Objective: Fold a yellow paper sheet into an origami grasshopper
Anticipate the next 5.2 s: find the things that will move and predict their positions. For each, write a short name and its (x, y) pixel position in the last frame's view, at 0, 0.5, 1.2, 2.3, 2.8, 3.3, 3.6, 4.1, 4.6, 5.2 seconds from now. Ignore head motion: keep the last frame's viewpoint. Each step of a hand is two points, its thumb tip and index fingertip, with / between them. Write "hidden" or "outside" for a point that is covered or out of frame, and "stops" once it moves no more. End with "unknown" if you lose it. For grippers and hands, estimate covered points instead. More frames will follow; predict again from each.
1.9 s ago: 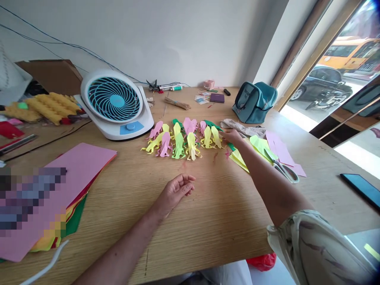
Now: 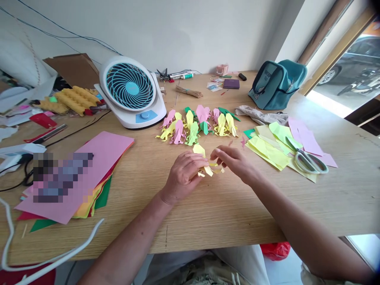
yellow origami grasshopper: (202, 159) (199, 169) (203, 170) (204, 162) (204, 159) (203, 153) (207, 138) (205, 129) (208, 127) (208, 127)
left hand: (203, 170)/(211, 166) (211, 174)/(210, 167) (211, 175)/(211, 169) (206, 172)/(211, 170) (200, 166)/(208, 169) (201, 167)/(211, 151) (195, 163)/(199, 142) (195, 163)/(197, 142) (193, 161)/(196, 144) (193, 162)/(197, 148)
right hand: (212, 150)/(213, 161) (213, 161)/(212, 161) (212, 162)/(212, 163) (216, 154)/(213, 163) (205, 162)/(204, 160) (205, 159)/(206, 155) (209, 145)/(212, 144) (210, 137)/(211, 136) (235, 120)/(236, 121) (230, 119)/(231, 120)

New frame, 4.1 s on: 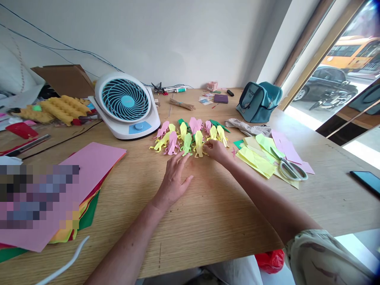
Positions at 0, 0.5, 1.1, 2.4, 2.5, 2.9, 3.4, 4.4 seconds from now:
yellow origami grasshopper: (213, 133) (213, 133) (213, 133) (213, 133) (213, 133) (213, 133) (213, 133) (219, 139)
yellow origami grasshopper: (221, 135) (221, 135) (222, 135) (206, 172) (205, 173) (204, 172) (203, 173) (194, 169)
left hand: (190, 174)/(191, 154) (187, 173)/(190, 156) (188, 174)/(192, 160) (207, 186)/(208, 178) (207, 187)/(208, 177) (209, 188)/(206, 178) (205, 184)/(204, 178) (202, 180)/(202, 173)
right hand: (203, 148)/(204, 148) (226, 132)/(227, 133) (221, 131)/(221, 132) (200, 161)/(208, 166) (200, 162)/(208, 167) (200, 163)/(206, 168) (199, 166)/(205, 170) (221, 132)/(222, 133)

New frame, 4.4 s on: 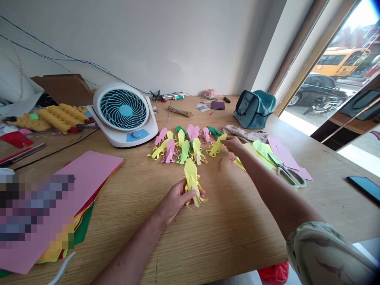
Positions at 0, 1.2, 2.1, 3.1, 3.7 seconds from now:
yellow origami grasshopper: (217, 146) (209, 143) stops
yellow origami grasshopper: (192, 180) (185, 173) (190, 178) (198, 187) (194, 178)
left hand: (200, 190)/(200, 182) (195, 181)/(195, 177) (199, 185)/(199, 182) (205, 193)/(206, 191) (202, 188)/(201, 184)
right hand: (219, 139)/(220, 140) (207, 197)/(205, 197) (201, 203)/(198, 202) (207, 212)/(198, 219) (205, 190)/(205, 191)

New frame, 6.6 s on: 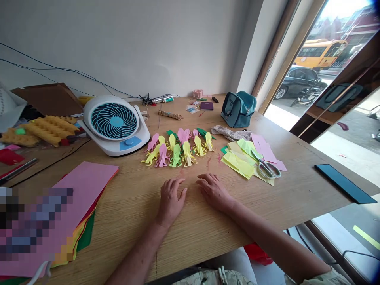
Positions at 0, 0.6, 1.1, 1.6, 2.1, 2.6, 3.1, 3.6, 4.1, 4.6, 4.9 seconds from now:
stack of colored paper with pink top sheet: (58, 215) (58, 215) (58, 215) (58, 215) (58, 215) (58, 215) (58, 215) (63, 209) (59, 208) stops
left hand: (184, 188)/(185, 181) (189, 192)/(192, 187) (186, 188)/(189, 185) (184, 193)/(187, 189) (180, 199)/(185, 195) (88, 224)/(92, 216) (84, 235)/(72, 227) (67, 237)/(71, 233) (66, 238)/(70, 235) (65, 241)/(69, 234) (58, 239)/(67, 233)
right hand: (201, 187)/(196, 185) (201, 189)/(198, 189) (199, 186)/(199, 188) (241, 170)/(240, 167) (241, 166)/(238, 165) (234, 173)/(233, 171) (232, 175)/(230, 173) (144, 218)/(139, 224) unknown

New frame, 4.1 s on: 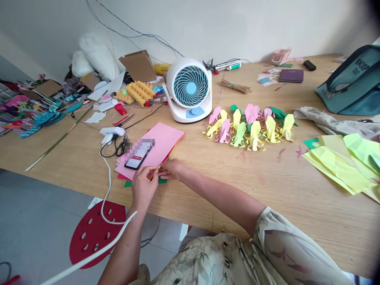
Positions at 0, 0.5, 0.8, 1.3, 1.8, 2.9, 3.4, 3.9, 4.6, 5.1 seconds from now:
creased yellow paper sheet: hidden hidden hidden hidden hidden hidden hidden hidden (163, 165) (233, 181)
left hand: (155, 171)/(157, 170) (154, 172)/(155, 169) (152, 170)/(155, 168) (148, 171)/(158, 167) (160, 175)/(159, 168) (157, 169)/(155, 163) (153, 166)/(150, 159) unknown

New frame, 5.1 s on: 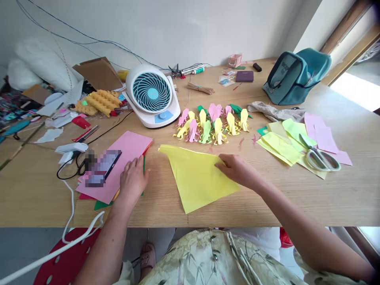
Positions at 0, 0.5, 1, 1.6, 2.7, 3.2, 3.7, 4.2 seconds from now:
creased yellow paper sheet: (199, 176) (219, 167) (220, 180) (221, 173) (216, 192) (215, 191) (212, 174) (212, 171)
left hand: (146, 169)/(142, 157) (187, 162)/(171, 149) (194, 169)/(189, 151) (183, 170)/(185, 153) (195, 191)/(201, 185) (191, 193)/(201, 189) (188, 190)/(191, 189) (188, 183)/(184, 188)
right hand: (217, 166)/(225, 169) (240, 171)/(234, 170) (244, 178)/(237, 170) (246, 174)/(242, 167) (248, 193)/(232, 186) (238, 206)/(227, 197) (238, 183)/(241, 191) (235, 175)/(239, 164)

